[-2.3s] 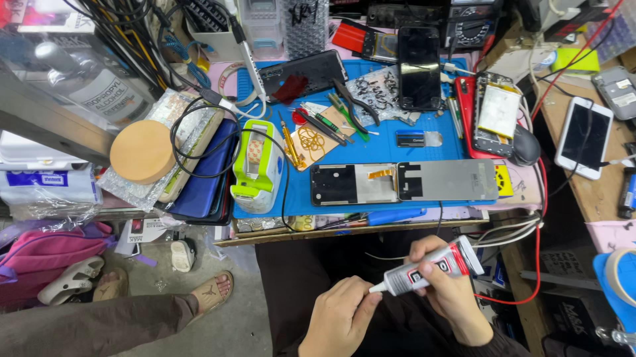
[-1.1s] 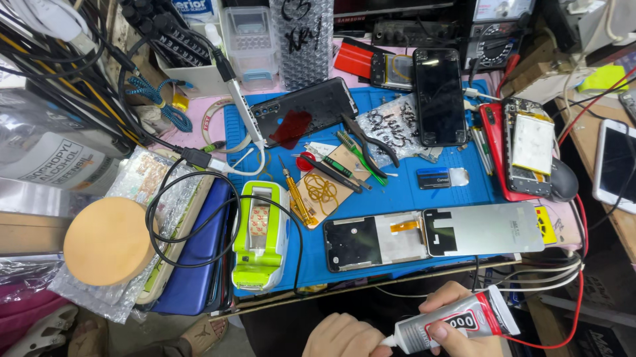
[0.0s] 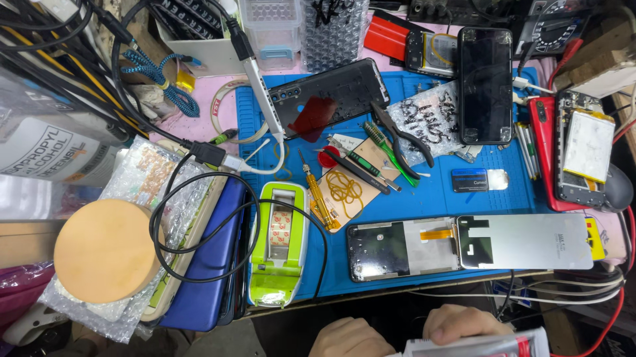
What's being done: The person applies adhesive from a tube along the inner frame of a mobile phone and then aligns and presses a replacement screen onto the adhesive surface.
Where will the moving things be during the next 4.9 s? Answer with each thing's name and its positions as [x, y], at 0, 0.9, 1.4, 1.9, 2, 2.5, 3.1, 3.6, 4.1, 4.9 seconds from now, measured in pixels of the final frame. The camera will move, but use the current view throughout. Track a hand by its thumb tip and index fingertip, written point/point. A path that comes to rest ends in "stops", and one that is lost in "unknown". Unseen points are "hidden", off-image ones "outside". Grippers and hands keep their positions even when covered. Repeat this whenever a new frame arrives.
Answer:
silver and red B-7000 glue tube: [477, 347] hidden hidden hidden hidden outside outside [549, 337] [507, 299] [436, 271]
small white pin cap of the B-7000 tube: hidden hidden hidden hidden hidden hidden hidden outside [370, 340] [366, 328]
left hand: [398, 351]/[385, 351] [396, 349]/[398, 338] unknown
right hand: [478, 345]/[443, 331] [465, 337]/[437, 324] unknown

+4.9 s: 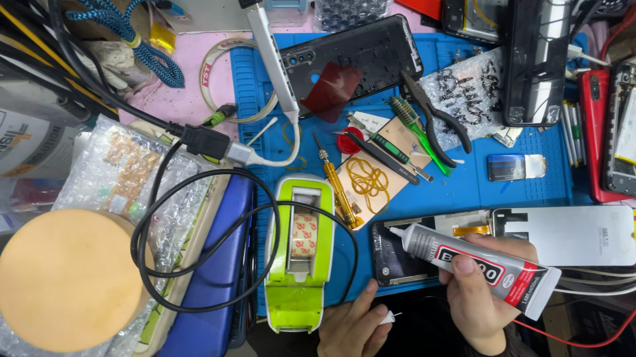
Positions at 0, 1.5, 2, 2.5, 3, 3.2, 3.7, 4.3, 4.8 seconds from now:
silver and red B-7000 glue tube: [477, 266] [494, 270] [514, 317] [566, 346] [577, 352] [587, 354] outside outside outside
small white pin cap of the B-7000 tube: [387, 317] [387, 322] [406, 327] [444, 355] outside outside outside outside outside
left hand: [388, 323]/[378, 309] [389, 324]/[380, 311] [405, 331]/[405, 315] [441, 356]/[443, 342] outside/[459, 345] outside/[464, 350] outside/[467, 352] outside/[474, 356] outside
right hand: [461, 258]/[480, 244] [493, 267]/[498, 250] [525, 320]/[504, 293] [575, 347]/[551, 317] [587, 353]/[563, 323] [595, 356]/[573, 325] outside/[574, 329] outside/[574, 330] outside/[526, 343]

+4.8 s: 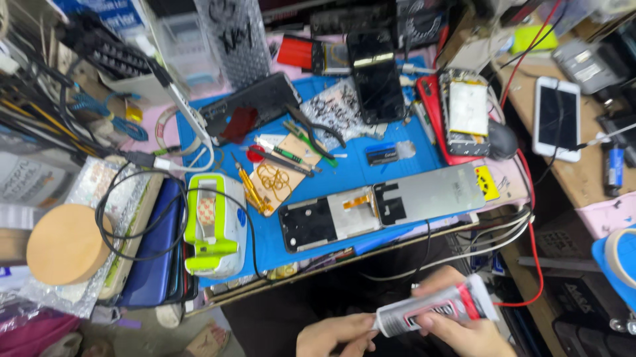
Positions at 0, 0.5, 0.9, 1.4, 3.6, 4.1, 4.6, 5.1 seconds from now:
silver and red B-7000 glue tube: [435, 308] [444, 317] [480, 351] outside outside hidden hidden hidden
left hand: [373, 324]/[372, 318] [367, 318]/[364, 308] [382, 345]/[388, 325] [447, 333]/[454, 318] unknown
right hand: [422, 317]/[422, 293] [430, 325]/[433, 301] [468, 356]/[464, 334] outside outside unknown

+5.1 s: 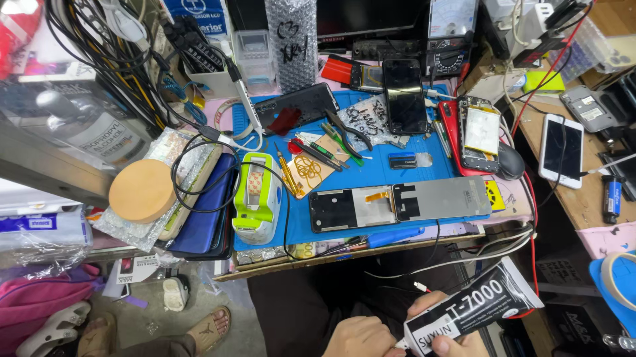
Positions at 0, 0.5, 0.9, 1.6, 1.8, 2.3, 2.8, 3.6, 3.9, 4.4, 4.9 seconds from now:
black T-7000 glue tube: [471, 308] [460, 285] [437, 274] [460, 303] [474, 297] [530, 254] [436, 188] [377, 156] [354, 180] [369, 183] [464, 199]
small white pin cap of the T-7000 tube: [401, 344] [377, 292] [367, 303] [392, 328] [400, 323] [374, 304] [367, 286] [362, 286] [349, 291] [358, 292] [389, 306]
left hand: [406, 350]/[382, 349] [371, 299]/[370, 304] [374, 308]/[361, 304] [400, 334]/[387, 321] [400, 322]/[388, 325] [372, 304]/[371, 305] [368, 294]/[365, 282] [363, 283]/[360, 275] [349, 291]/[344, 283] [353, 292]/[356, 286] [388, 309]/[386, 301]
right hand: [437, 341]/[415, 307] [417, 306]/[408, 278] [411, 298]/[398, 272] [470, 317]/[435, 291] [486, 307]/[448, 284] [563, 249]/[512, 241] [446, 185]/[418, 181] [384, 147]/[367, 151] [357, 170]/[349, 172] [373, 177]/[373, 172] [512, 195]/[474, 187]

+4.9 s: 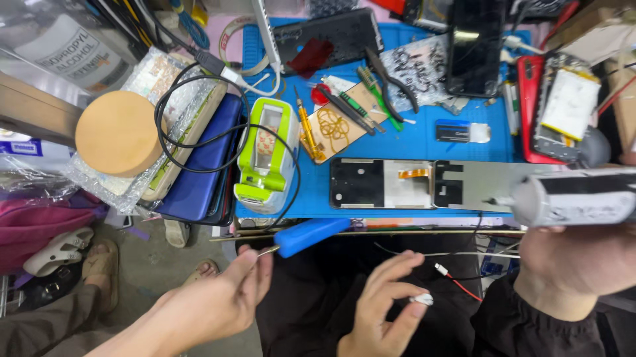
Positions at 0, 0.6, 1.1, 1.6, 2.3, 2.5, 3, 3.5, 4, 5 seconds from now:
black T-7000 glue tube: [574, 198] [427, 156] [402, 148] [413, 149] [407, 152] [408, 152] [410, 151] [409, 153] [408, 149] [413, 158]
small white pin cap of the T-7000 tube: [422, 299] [344, 229] [337, 232] stops
left hand: [421, 303]/[418, 292] [345, 234]/[342, 225] [337, 233]/[331, 227] stops
right hand: outside/[597, 184] [428, 150]/[418, 144] [399, 145]/[396, 139] [418, 149]/[415, 143] [406, 153]/[408, 148] [407, 153]/[411, 149] [407, 152]/[411, 149] [407, 152]/[409, 155] [404, 149]/[406, 144] [403, 155]/[413, 157]

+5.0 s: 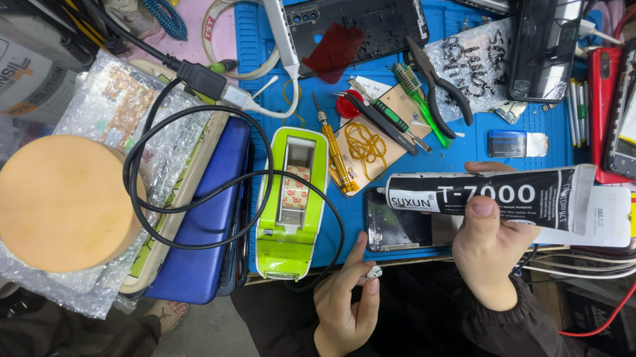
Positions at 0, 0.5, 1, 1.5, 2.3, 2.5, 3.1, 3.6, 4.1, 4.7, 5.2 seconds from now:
black T-7000 glue tube: [487, 195] [489, 192] [486, 190] [490, 203] [493, 205] [493, 208] [519, 213] [499, 210] [500, 210] [505, 216] [509, 225]
right hand: [481, 198]/[478, 188] [491, 197]/[481, 175] [485, 196]/[475, 175] [480, 205]/[475, 192] [483, 208]/[479, 191] [482, 212]/[487, 187] [509, 224]/[524, 193] [491, 215]/[493, 189] [494, 216]/[498, 190] [491, 222]/[514, 194] [489, 237]/[520, 199]

